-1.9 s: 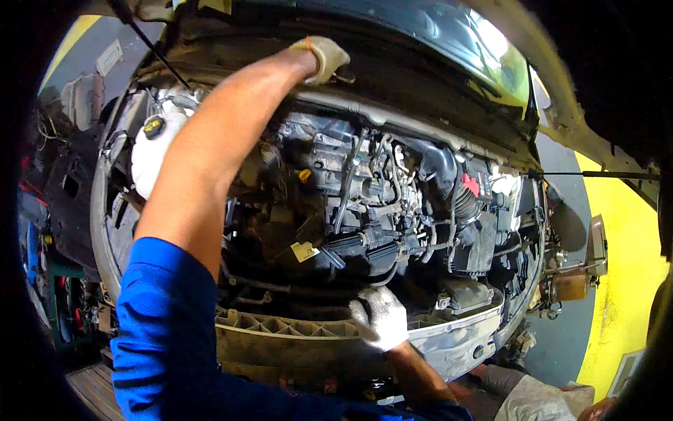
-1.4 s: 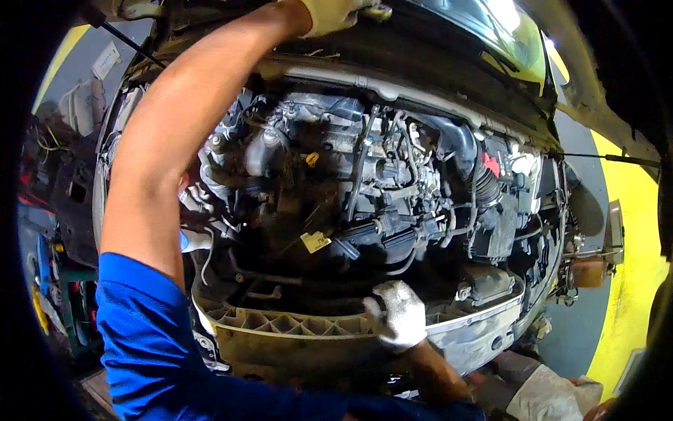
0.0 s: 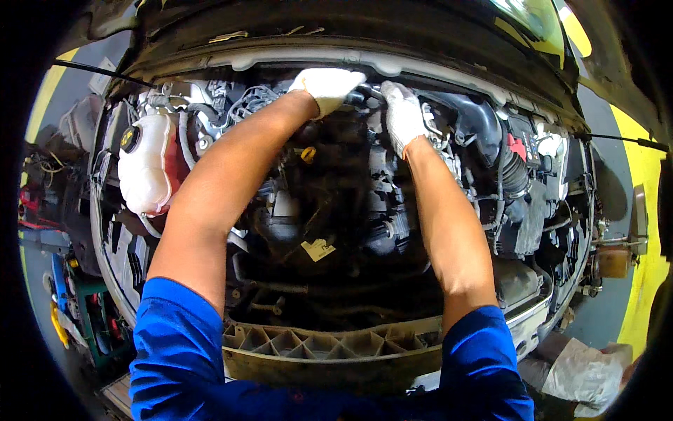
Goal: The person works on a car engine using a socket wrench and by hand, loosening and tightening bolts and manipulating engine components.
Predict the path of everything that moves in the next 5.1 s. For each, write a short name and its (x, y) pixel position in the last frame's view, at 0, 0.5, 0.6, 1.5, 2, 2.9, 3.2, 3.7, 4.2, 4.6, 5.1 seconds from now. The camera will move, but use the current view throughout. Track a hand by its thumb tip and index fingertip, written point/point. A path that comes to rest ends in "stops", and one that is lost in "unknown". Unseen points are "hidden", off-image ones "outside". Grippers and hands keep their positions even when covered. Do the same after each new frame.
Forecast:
ratchet socket wrench: (360, 87) (341, 89) (339, 89) (331, 85) (356, 113) (339, 93) (351, 105) (341, 102) (353, 104) (339, 90) (354, 109)
left hand: (347, 90)/(356, 78) (332, 92)/(321, 87) (339, 92)/(324, 88) (319, 95)/(313, 81) (353, 134)/(328, 129) (310, 99)/(304, 91) (339, 118)/(316, 115) (321, 127)/(314, 109) (348, 126)/(317, 118) (317, 104)/(307, 89) (350, 133)/(320, 127)
right hand: (387, 83)/(378, 86) (371, 77)/(372, 83) (377, 75)/(375, 81) (365, 80)/(366, 91) (376, 81)/(370, 85) (366, 111)/(373, 109) (369, 116)/(374, 113) (370, 122)/(372, 115) (373, 117)/(378, 113) (372, 125)/(377, 114) (367, 123)/(371, 113)

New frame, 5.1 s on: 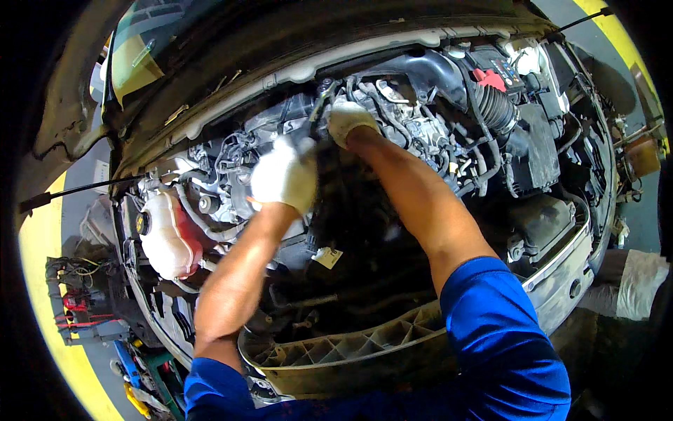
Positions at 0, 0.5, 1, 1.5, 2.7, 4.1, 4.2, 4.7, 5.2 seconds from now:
ratchet socket wrench: (313, 118) (285, 103) (317, 125) (278, 106) (314, 119) (285, 105) (297, 108) (280, 106) (316, 114)
left hand: (308, 144)/(284, 150) (266, 117)/(257, 111) (328, 157)/(301, 154) (268, 122)/(252, 113) (319, 146)/(295, 144) (276, 121)/(260, 113) (296, 131)/(274, 130) (265, 134)/(259, 111) (327, 143)/(306, 125)

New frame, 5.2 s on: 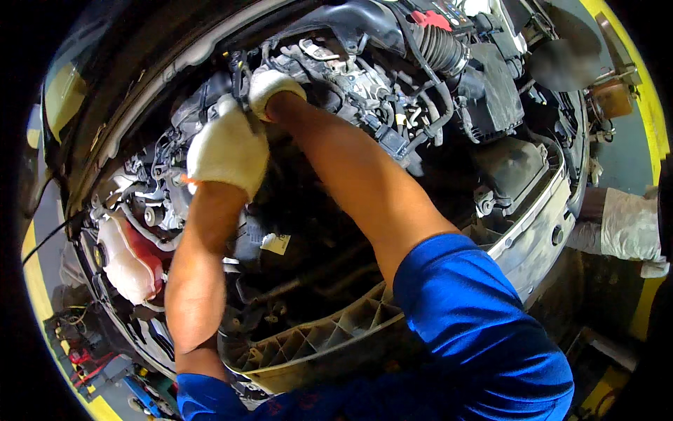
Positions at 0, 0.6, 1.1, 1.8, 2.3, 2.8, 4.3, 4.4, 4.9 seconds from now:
ratchet socket wrench: (240, 91) (200, 92) (225, 74) (199, 108) stops
left hand: (249, 120)/(226, 105) (190, 118)/(187, 94) (247, 58)/(230, 59) (304, 70)/(299, 49) (368, 98)/(363, 89) (366, 103)/(369, 93) (376, 115)/(380, 106) (375, 113)/(377, 106) (373, 112)/(383, 109)
right hand: (261, 101)/(262, 91) (308, 168)/(308, 153) (399, 194)/(405, 182) (400, 118)/(393, 111) (394, 115)/(386, 108) (387, 116)/(378, 112) (439, 182)/(424, 161) (439, 208)/(428, 187) (434, 195)/(425, 167)

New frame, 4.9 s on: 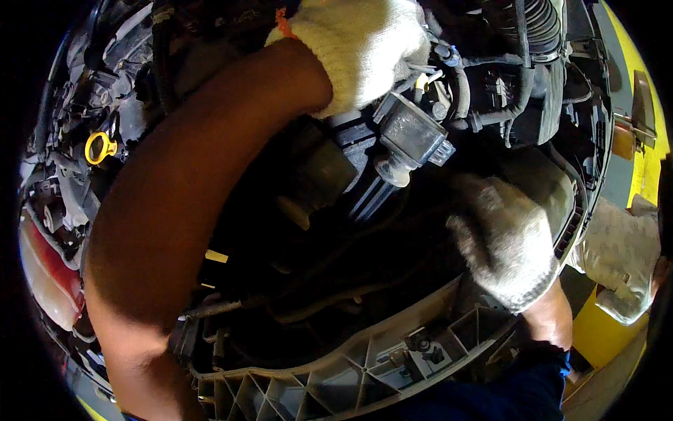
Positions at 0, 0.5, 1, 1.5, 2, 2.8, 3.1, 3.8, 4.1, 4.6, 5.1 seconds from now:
black ignition coil: (404, 145) (404, 145) (409, 145) (409, 145) (408, 153) (427, 158) (423, 158) (392, 221) stops
left hand: (397, 61)/(415, 61) (404, 59)/(408, 54) (410, 60)/(411, 52) (403, 59)/(407, 52) (401, 60)/(402, 47) (399, 61)/(391, 30) (413, 43)/(405, 19) (181, 308)/(197, 274) (185, 370)/(183, 354) (192, 397)/(179, 382) (194, 397)/(179, 389)
right hand: (461, 229)/(461, 183) (443, 176)/(453, 86) (441, 171)/(448, 87) (432, 176)/(439, 116) (425, 181)/(445, 153) (422, 187)/(440, 156) (426, 185)/(441, 149) (454, 132)/(434, 69) (416, 76)/(406, 64) (402, 35)/(388, 42) (420, 44)/(418, 42)

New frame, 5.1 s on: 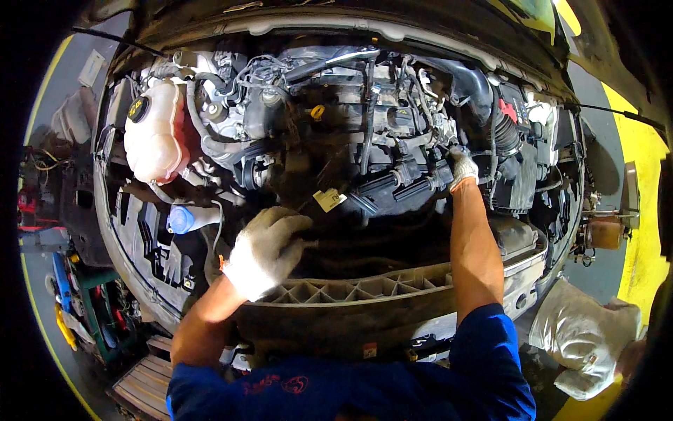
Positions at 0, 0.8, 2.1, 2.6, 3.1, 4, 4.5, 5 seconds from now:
ratchet socket wrench: (331, 62) (331, 62) (343, 53) (344, 50) (353, 54) (347, 52) stops
left hand: (293, 244)/(303, 222) (299, 112)/(302, 82) (370, 54)/(353, 47) (365, 54)/(363, 43) (377, 57)/(358, 48) (369, 56)/(362, 47) (375, 57)/(364, 50) (373, 60)/(359, 55)
right hand: (447, 146)/(446, 146) (410, 106)/(410, 103) (358, 84)/(361, 75) (354, 85)/(355, 79) (353, 84)/(361, 71) (348, 81)/(353, 74) (350, 81)/(358, 72) (349, 75)/(354, 70)

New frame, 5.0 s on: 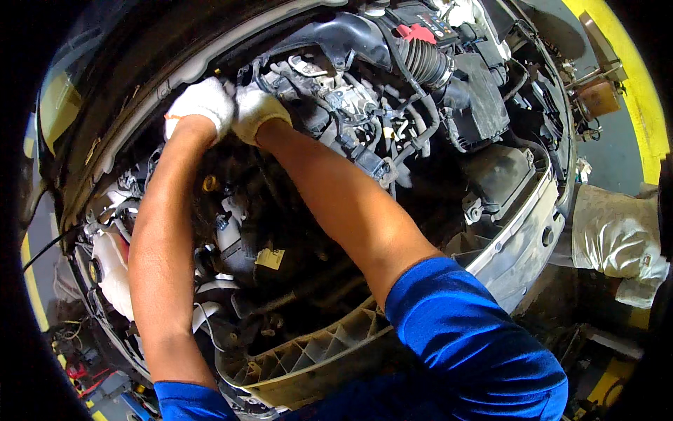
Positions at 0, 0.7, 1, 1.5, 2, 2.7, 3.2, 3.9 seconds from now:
ratchet socket wrench: (213, 93) (225, 90) (231, 85) (233, 83) (278, 105) (210, 89) (220, 87) (221, 86)
left hand: (230, 85)/(220, 88) (238, 82)/(224, 86) (242, 81)/(222, 88) (241, 84)/(227, 89) (255, 122)/(252, 99) (224, 90)/(218, 76) (229, 89)/(222, 77) (241, 79)/(220, 85)
right hand: (233, 107)/(238, 96) (235, 107)/(244, 96) (241, 108)/(245, 97) (243, 106)/(247, 96) (247, 102)/(247, 100) (247, 110)/(250, 105) stops

